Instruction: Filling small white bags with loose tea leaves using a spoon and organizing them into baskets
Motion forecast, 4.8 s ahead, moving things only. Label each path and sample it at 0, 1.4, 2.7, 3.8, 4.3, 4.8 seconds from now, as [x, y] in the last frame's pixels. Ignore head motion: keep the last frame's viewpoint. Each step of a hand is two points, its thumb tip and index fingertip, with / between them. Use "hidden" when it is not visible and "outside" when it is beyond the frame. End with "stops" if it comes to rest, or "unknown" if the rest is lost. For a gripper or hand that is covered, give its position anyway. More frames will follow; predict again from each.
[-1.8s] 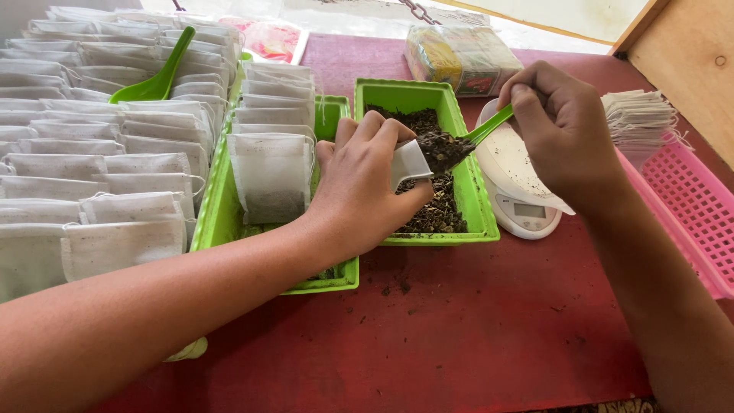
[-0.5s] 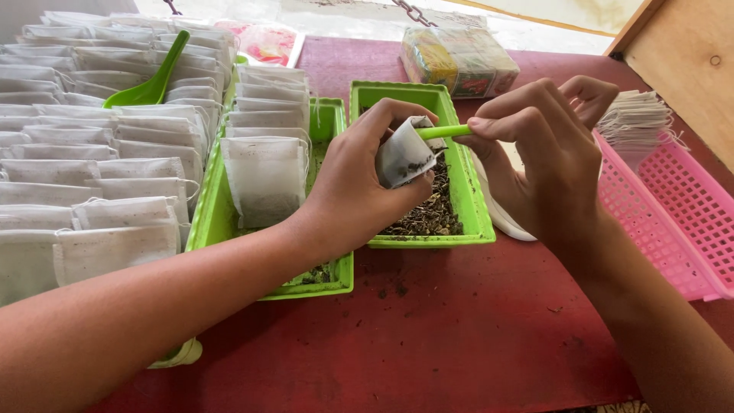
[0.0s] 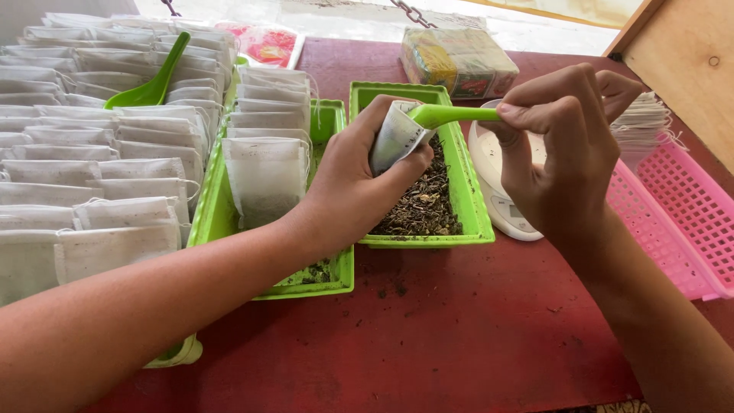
green plastic spoon: [445, 115] [426, 173] stops
small white drawstring tea bag: [398, 139] [402, 164] [448, 110] [418, 105] [432, 112] [437, 110]
left hand: [429, 148]/[419, 145] [395, 138]/[460, 86] [418, 147]/[412, 138] [407, 135]/[419, 101] [411, 149]/[420, 136] [393, 136]/[433, 140]
right hand: [494, 98]/[514, 124] [418, 187]/[417, 167] [443, 143]/[443, 104] [422, 154]/[442, 141] [444, 144]/[435, 127] [452, 137]/[455, 135]

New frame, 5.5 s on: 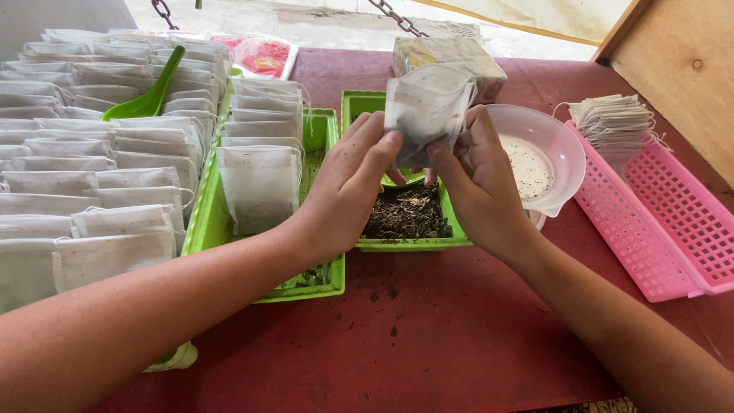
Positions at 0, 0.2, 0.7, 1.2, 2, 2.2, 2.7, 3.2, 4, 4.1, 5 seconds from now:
small white drawstring tea bag: [427, 115] [420, 120] [424, 131] [417, 143] [421, 151] [418, 155] [417, 146] [420, 134] [418, 128] [421, 126] [423, 110]
left hand: [395, 137]/[402, 159] [405, 145]/[414, 144] [404, 140]/[393, 160] [402, 137]/[399, 152] [399, 147]/[406, 136] [404, 151]/[400, 134] [402, 148]/[379, 156] [404, 146]/[400, 143] [408, 147]/[390, 158] [411, 146]/[390, 161] [399, 154]/[394, 141]
right hand: [431, 143]/[444, 143] [431, 152]/[432, 132] [437, 144]/[435, 102] [436, 140]/[436, 138] [419, 156]/[434, 149] [423, 151]/[434, 141] [423, 147]/[417, 131] [420, 152]/[418, 116] [429, 142]/[423, 136] [429, 141]/[422, 128] [419, 152]/[419, 138]

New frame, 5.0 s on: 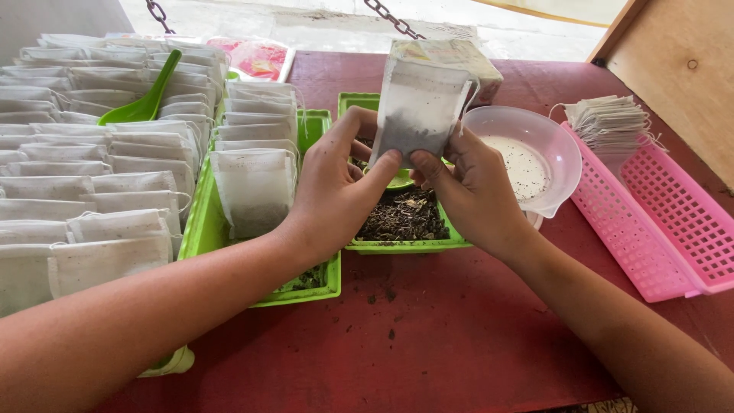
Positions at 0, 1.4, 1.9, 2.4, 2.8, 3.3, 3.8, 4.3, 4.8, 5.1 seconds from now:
small white drawstring tea bag: [419, 112] [413, 110] [406, 115] [400, 123] [412, 135] [415, 139] [411, 130] [416, 136] [316, 218] [256, 200]
left hand: [394, 156]/[389, 144] [397, 154]/[373, 161] [394, 154]/[386, 154] [391, 158]/[396, 143] [394, 152]/[380, 165] [398, 150]/[373, 164] [403, 155]/[395, 145] [410, 152]/[415, 131] [301, 224]/[303, 220] [248, 207]/[226, 201]
right hand: [415, 154]/[415, 140] [411, 161]/[405, 148] [415, 162]/[404, 161] [408, 172]/[405, 169] [422, 146]/[411, 133] [417, 150]/[410, 141] [412, 157]/[404, 132] [427, 140]/[408, 122] [360, 213]/[351, 171] [325, 284]/[305, 219]

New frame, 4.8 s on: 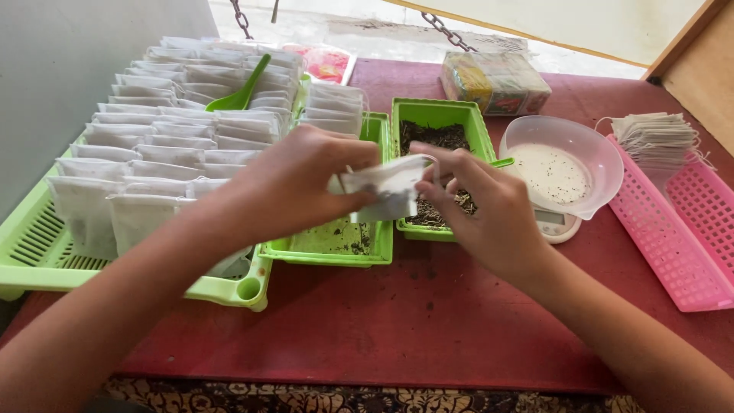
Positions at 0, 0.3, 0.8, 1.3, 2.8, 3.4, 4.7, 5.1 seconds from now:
small white drawstring tea bag: [384, 189] [337, 173] [317, 197] [321, 173] stops
small white drawstring tea bag: hidden hidden hidden hidden hidden [654, 146] [457, 175] [466, 176]
left hand: [369, 196]/[371, 193] [329, 178]/[312, 173] [292, 199]/[279, 187] [309, 227]/[347, 160] [662, 163]/[679, 153] [658, 99]/[661, 106] [456, 159]/[460, 165] [454, 160]/[480, 145]
right hand: [418, 190]/[415, 154] [390, 238]/[377, 188] [367, 283]/[360, 225] [523, 123]/[521, 124] [665, 188]/[657, 183] outside [482, 181]/[472, 170] [476, 180]/[482, 170]

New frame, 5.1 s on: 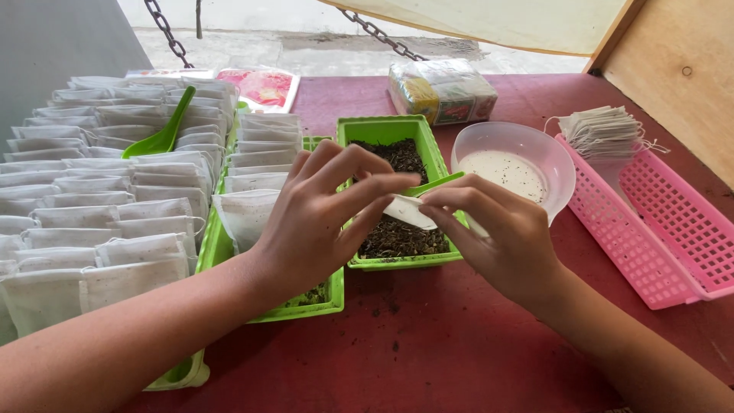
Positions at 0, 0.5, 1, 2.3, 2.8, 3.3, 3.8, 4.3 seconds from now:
green plastic spoon: [431, 186] [431, 186] [431, 186] [431, 186] [431, 186] [431, 186] [431, 186] [409, 182]
small white drawstring tea bag: [408, 211] [397, 183] [405, 219] [406, 209] [394, 214] [394, 221] [370, 190] [355, 177]
left hand: [393, 195]/[417, 179] [414, 220]/[405, 212] [397, 211]/[388, 216] [383, 246]/[419, 158] [391, 246]/[424, 154] [396, 251]/[410, 191] [389, 211]/[373, 173] [376, 186]/[361, 169]
right hand: [422, 213]/[425, 203] [412, 230]/[427, 230] [419, 214]/[417, 210] [421, 227]/[419, 206] [415, 224]/[410, 202] [415, 225]/[407, 210] [451, 180]/[445, 157] [448, 186]/[439, 177]

